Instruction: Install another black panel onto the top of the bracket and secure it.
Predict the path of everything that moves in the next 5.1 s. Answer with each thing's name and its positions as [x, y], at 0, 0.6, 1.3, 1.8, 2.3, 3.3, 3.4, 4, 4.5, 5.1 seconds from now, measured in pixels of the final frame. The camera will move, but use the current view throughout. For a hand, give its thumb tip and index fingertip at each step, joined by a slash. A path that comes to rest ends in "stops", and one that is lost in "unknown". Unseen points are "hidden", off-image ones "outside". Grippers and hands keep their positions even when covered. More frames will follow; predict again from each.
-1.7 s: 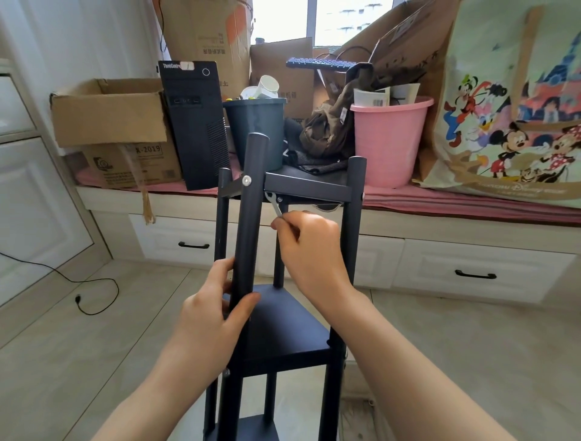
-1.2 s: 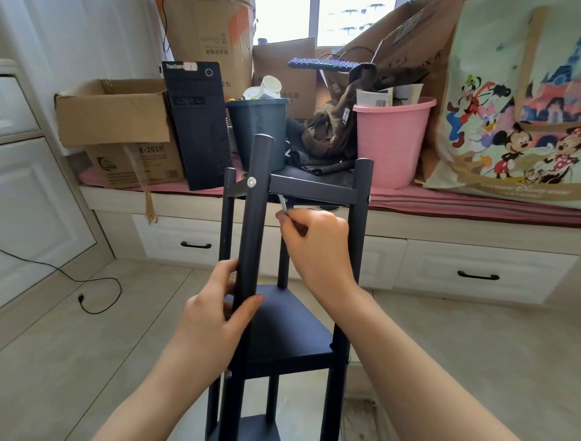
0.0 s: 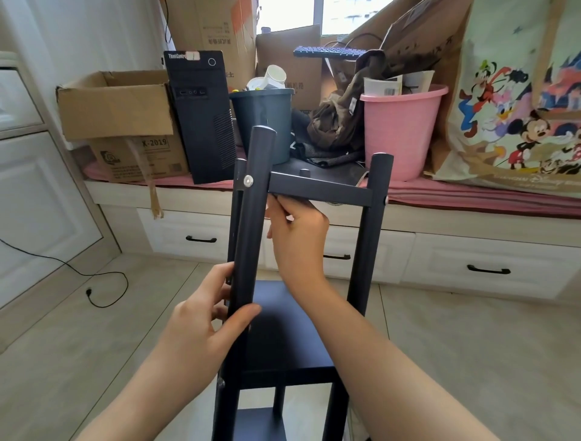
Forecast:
black three-tier shelf rack: [281, 332] [296, 329] [305, 336] [285, 332] [268, 337] [274, 322] [273, 322] [258, 317] [265, 317] [255, 327]
small silver wrench: [275, 198] [302, 202] [307, 200] [279, 197] [266, 196] [354, 198] [350, 199] [318, 200] [282, 197] [252, 182]
left hand: [253, 306]/[251, 273] [268, 292]/[260, 258] [280, 298]/[272, 263] [258, 299]/[255, 264] [246, 300]/[241, 268] [237, 282]/[233, 245] [236, 280]/[231, 242] [216, 269]/[213, 233] [196, 266]/[181, 226] [275, 274]/[277, 267]
right hand: [273, 195]/[265, 195] [305, 213]/[294, 219] [304, 205]/[301, 228] [276, 202]/[270, 214] [266, 197]/[259, 212] [340, 216]/[328, 220] [337, 217]/[325, 222] [307, 217]/[297, 219] [276, 214]/[272, 213] [247, 205]/[243, 220]

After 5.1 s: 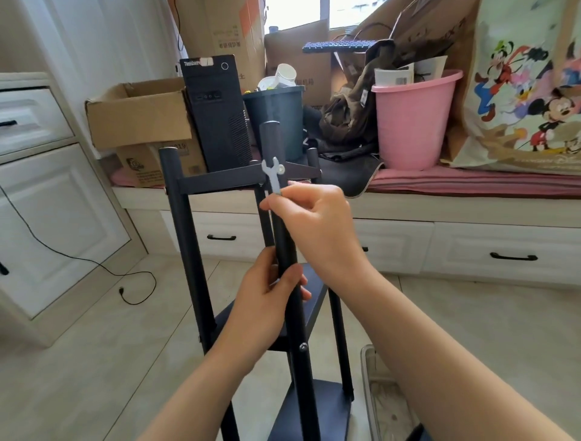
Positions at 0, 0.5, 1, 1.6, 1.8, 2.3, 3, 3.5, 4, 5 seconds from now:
black three-tier shelf rack: [281, 309] [285, 298] [294, 297] [290, 298] [287, 300] [279, 300] [276, 302] [272, 302] [269, 306] [274, 306]
small silver wrench: [273, 176] [292, 204] [282, 192] [276, 195] [273, 195] [267, 196] [259, 197] [254, 197] [248, 197] [262, 202]
left hand: [298, 262]/[299, 255] [270, 253]/[276, 249] [278, 258]/[285, 261] [269, 263]/[276, 264] [264, 267]/[271, 264] [249, 276]/[257, 272] [244, 277]/[248, 267] [242, 277]/[246, 270] [240, 279]/[247, 262] [247, 284]/[250, 276]
right hand: [269, 198]/[266, 212] [290, 218]/[279, 225] [281, 199]/[272, 213] [273, 200]/[263, 214] [267, 201]/[259, 208] [251, 196]/[244, 203] [261, 207]/[248, 215] [253, 207]/[247, 222] [246, 201]/[243, 218] [262, 211]/[258, 227]

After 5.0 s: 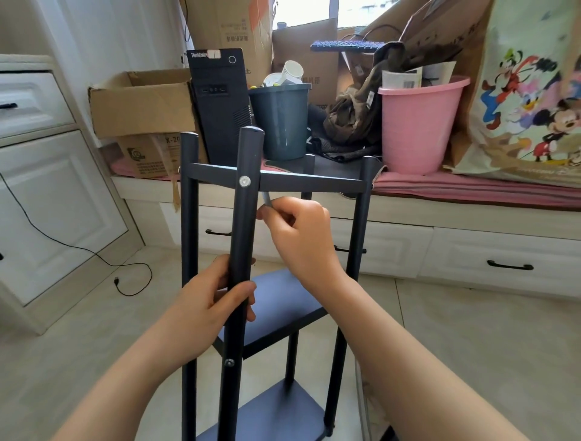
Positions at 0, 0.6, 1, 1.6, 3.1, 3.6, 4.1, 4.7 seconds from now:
black three-tier shelf rack: [275, 305] [274, 305] [266, 308] [264, 305] [258, 303] [275, 313] [280, 316] [262, 313]
small silver wrench: [267, 199] [263, 198] [261, 203] [258, 209] [340, 244] [323, 249] [285, 237] [260, 209]
left hand: [248, 281]/[252, 273] [249, 282]/[253, 271] [244, 283]/[249, 269] [238, 277]/[238, 271] [196, 269]/[183, 263] [204, 280]/[189, 276] [244, 292]/[221, 264] [301, 289]/[298, 281]
right hand: [267, 208]/[262, 224] [262, 204]/[255, 222] [248, 199]/[243, 216] [260, 222]/[257, 233] [339, 256]/[332, 270] [323, 266]/[318, 283] [283, 257]/[275, 272] [260, 228]/[247, 239]

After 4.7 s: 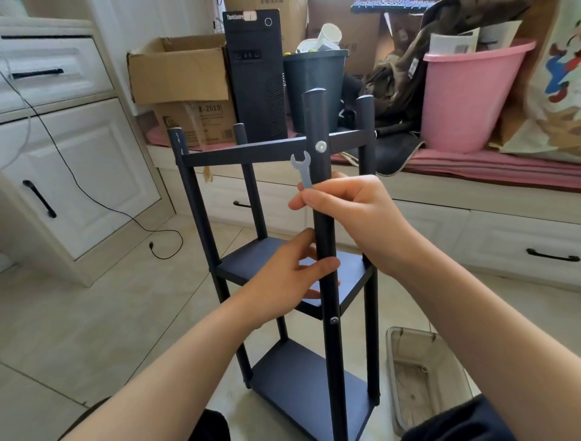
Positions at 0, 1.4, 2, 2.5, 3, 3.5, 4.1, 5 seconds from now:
black three-tier shelf rack: [300, 275] [318, 276] [313, 276] [310, 275] [304, 275] [306, 275] [310, 275] [314, 277]
small silver wrench: [304, 171] [325, 165] [317, 156] [310, 156] [302, 155] [312, 164] stops
left hand: [338, 256]/[334, 248] [300, 238]/[302, 235] [295, 235]/[295, 228] [291, 235]/[291, 230] [284, 235]/[283, 230] [283, 233]/[282, 229] [288, 234]/[287, 229] [290, 241]/[289, 238]
right hand: [303, 191]/[290, 201] [324, 172]/[315, 190] [318, 163]/[307, 177] [307, 162]/[299, 184] [303, 165]/[292, 180] [311, 174]/[317, 202] [318, 168]/[322, 193] [307, 160]/[303, 182]

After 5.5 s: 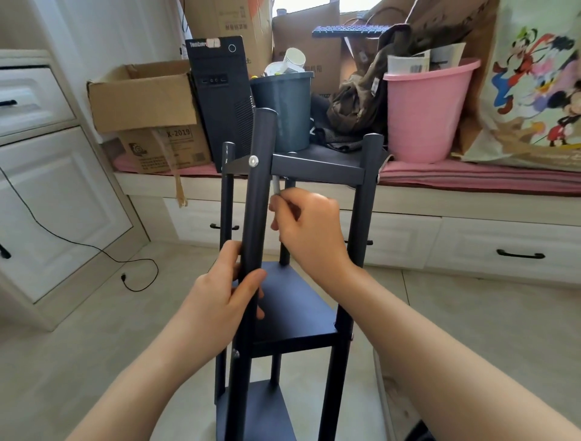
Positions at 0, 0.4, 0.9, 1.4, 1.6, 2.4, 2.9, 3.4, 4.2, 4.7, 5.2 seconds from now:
black three-tier shelf rack: [290, 306] [300, 310] [287, 306] [276, 306] [279, 303] [293, 302] [309, 285] [297, 293] [288, 294] [304, 293] [299, 301]
small silver wrench: [276, 185] [294, 187] [271, 181] [280, 189] [284, 192] [361, 201] [360, 190] [327, 198] [307, 192] [337, 182] [302, 194]
left hand: [259, 268]/[258, 263] [269, 272]/[268, 266] [257, 268]/[259, 262] [250, 265]/[252, 261] [249, 261]/[249, 255] [270, 268]/[272, 245] [268, 258]/[268, 243] [231, 246]/[226, 216] [302, 261]/[306, 264] [297, 256]/[307, 260] [276, 253]/[290, 245]
right hand: [279, 196]/[273, 213] [296, 193]/[293, 215] [271, 189]/[272, 210] [262, 193]/[260, 215] [282, 208]/[283, 226] [350, 217]/[340, 225] [349, 210]/[340, 217] [321, 221]/[314, 227] [302, 220]/[293, 229] [329, 206]/[325, 218] [303, 212]/[294, 220]

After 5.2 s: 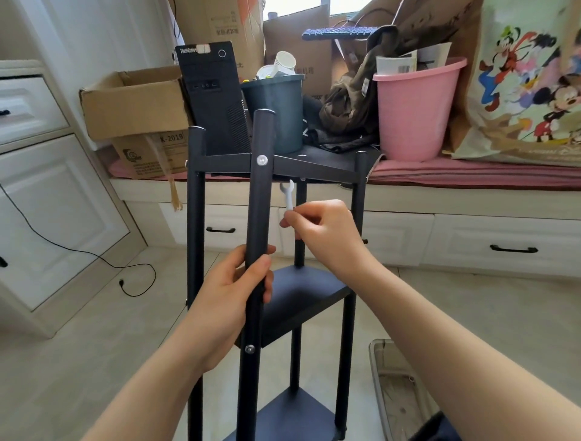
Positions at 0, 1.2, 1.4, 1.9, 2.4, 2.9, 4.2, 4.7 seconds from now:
black three-tier shelf rack: [286, 300] [280, 305] [277, 306] [272, 305] [285, 304] [290, 304] [279, 308] [288, 309]
small silver wrench: [288, 195] [275, 188] [272, 188] [264, 186] [286, 195] [294, 190] [277, 197] [299, 193]
left hand: [263, 254]/[276, 246] [260, 266]/[270, 274] [261, 265]/[271, 273] [256, 263]/[260, 279] [268, 265]/[269, 281] [273, 268]/[273, 286] [262, 270]/[263, 283] [273, 274]/[273, 290]
right hand: [289, 213]/[281, 222] [272, 195]/[268, 214] [264, 192]/[261, 213] [264, 195]/[256, 211] [292, 209]/[286, 214] [297, 196]/[293, 211] [277, 210]/[274, 234] [299, 201]/[296, 218]

